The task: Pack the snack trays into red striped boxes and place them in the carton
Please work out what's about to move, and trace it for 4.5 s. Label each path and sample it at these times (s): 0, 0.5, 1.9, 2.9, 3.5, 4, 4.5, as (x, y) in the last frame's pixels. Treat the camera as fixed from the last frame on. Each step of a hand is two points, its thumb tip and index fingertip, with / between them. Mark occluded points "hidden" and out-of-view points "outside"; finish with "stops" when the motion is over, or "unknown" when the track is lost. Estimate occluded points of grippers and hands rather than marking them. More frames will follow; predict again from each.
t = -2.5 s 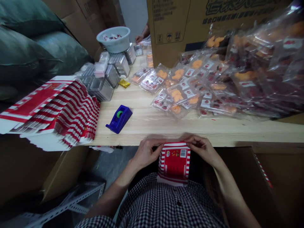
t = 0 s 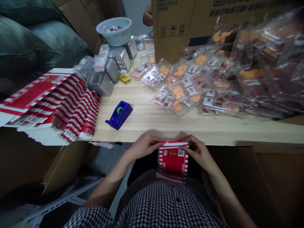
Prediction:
left hand: (164, 145)/(169, 144) (166, 147)/(170, 139) (159, 136)/(162, 133) (167, 124)/(169, 126) (174, 126)/(174, 134) (165, 141)/(167, 128) (163, 142)/(165, 129)
right hand: (182, 148)/(183, 145) (181, 145)/(179, 139) (180, 139)/(174, 133) (187, 170)/(167, 156) (191, 185)/(165, 154) (188, 153)/(175, 139) (188, 139)/(186, 128)

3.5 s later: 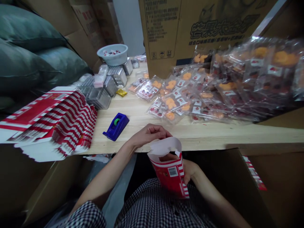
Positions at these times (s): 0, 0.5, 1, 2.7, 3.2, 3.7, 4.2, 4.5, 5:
left hand: (166, 133)/(166, 140) (160, 147)/(162, 136) (158, 149)/(160, 137) (154, 146)/(155, 142) (156, 146)/(161, 145) (160, 145)/(164, 142) (161, 145)/(165, 145) (161, 147)/(165, 145) (157, 147)/(163, 146)
right hand: (186, 189)/(161, 161) (181, 157)/(169, 146) (180, 145)/(178, 134) (175, 148)/(175, 148) (175, 148)/(170, 145) (175, 144)/(172, 143) (176, 146)/(173, 144) (177, 147)/(174, 146) (176, 147)/(174, 147)

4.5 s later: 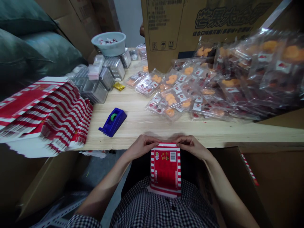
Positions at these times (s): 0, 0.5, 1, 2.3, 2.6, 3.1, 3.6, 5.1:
red striped box: (166, 169) (164, 169) (165, 171) (166, 170) (167, 171) (167, 159) (167, 172) (160, 172)
left hand: (159, 145)/(164, 142) (156, 145)/(162, 144) (153, 149)/(161, 146) (159, 148)/(160, 149) (157, 153)/(163, 149) (159, 144)/(159, 139) (158, 148)/(159, 136) (142, 148)/(144, 148)
right hand: (176, 145)/(173, 144) (175, 145)/(172, 145) (177, 148)/(173, 148) (175, 149)/(174, 150) (179, 151)/(175, 152) (183, 147)/(182, 144) (184, 152)/(181, 147) (171, 153)/(166, 144)

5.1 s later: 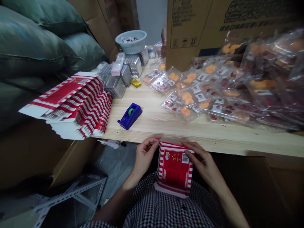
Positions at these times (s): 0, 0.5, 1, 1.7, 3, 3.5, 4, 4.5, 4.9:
red striped box: (175, 168) (176, 168) (177, 166) (176, 168) (176, 156) (174, 160) (168, 165) (166, 163) (165, 164)
left hand: (158, 142)/(159, 143) (160, 144)/(161, 145) (167, 146)/(161, 131) (167, 149)/(166, 141) (129, 123)/(123, 118) (123, 118)/(122, 122) (122, 129)/(121, 131) (163, 148)/(151, 136) (163, 148)/(153, 138)
right hand: (187, 152)/(182, 142) (187, 153)/(181, 144) (191, 149)/(186, 142) (189, 150)/(185, 144) (193, 150)/(188, 144) (193, 153)/(188, 147) (183, 154)/(177, 149) (175, 158)/(166, 151) (173, 158)/(162, 147)

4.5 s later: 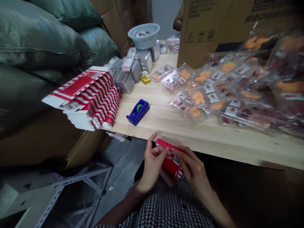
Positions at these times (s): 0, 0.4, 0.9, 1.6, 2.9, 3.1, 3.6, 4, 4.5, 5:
red striped box: (170, 162) (169, 163) (183, 150) (188, 133) (181, 135) (180, 134) (180, 132) (177, 134) (190, 142) (189, 140)
clear wrapped snack tray: (183, 101) (183, 101) (183, 101) (183, 101) (167, 97) (163, 93) (162, 111) (141, 114) (148, 123) (145, 124)
left hand: (168, 147)/(157, 134) (168, 147)/(158, 136) (166, 144)/(163, 133) (170, 142)/(178, 141) (157, 99)/(165, 93) (149, 98)/(156, 92) (148, 117)/(148, 110) (131, 122)/(131, 121) (139, 132)/(138, 129) (137, 134)/(135, 131)
right hand: (180, 159)/(171, 151) (177, 158)/(167, 146) (210, 142)/(206, 135) (219, 143)/(216, 134) (199, 145)/(196, 137) (198, 143)/(195, 135) (190, 147)/(193, 133) (186, 150)/(190, 127) (201, 158)/(208, 134) (200, 154)/(194, 134)

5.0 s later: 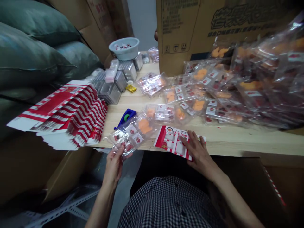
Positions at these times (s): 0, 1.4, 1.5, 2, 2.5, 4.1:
clear wrapped snack tray: (133, 134) (135, 145) (132, 142) (138, 146) (142, 143) (149, 139)
left hand: (125, 146)/(124, 143) (124, 155)/(125, 152) (121, 153)/(122, 149) (129, 152)/(129, 153) (136, 146)/(136, 142) (149, 137)/(149, 135)
right hand: (191, 155)/(182, 137) (177, 153)/(169, 129) (176, 153)/(169, 129) (177, 154)/(168, 129) (178, 153)/(168, 131) (176, 155)/(169, 132)

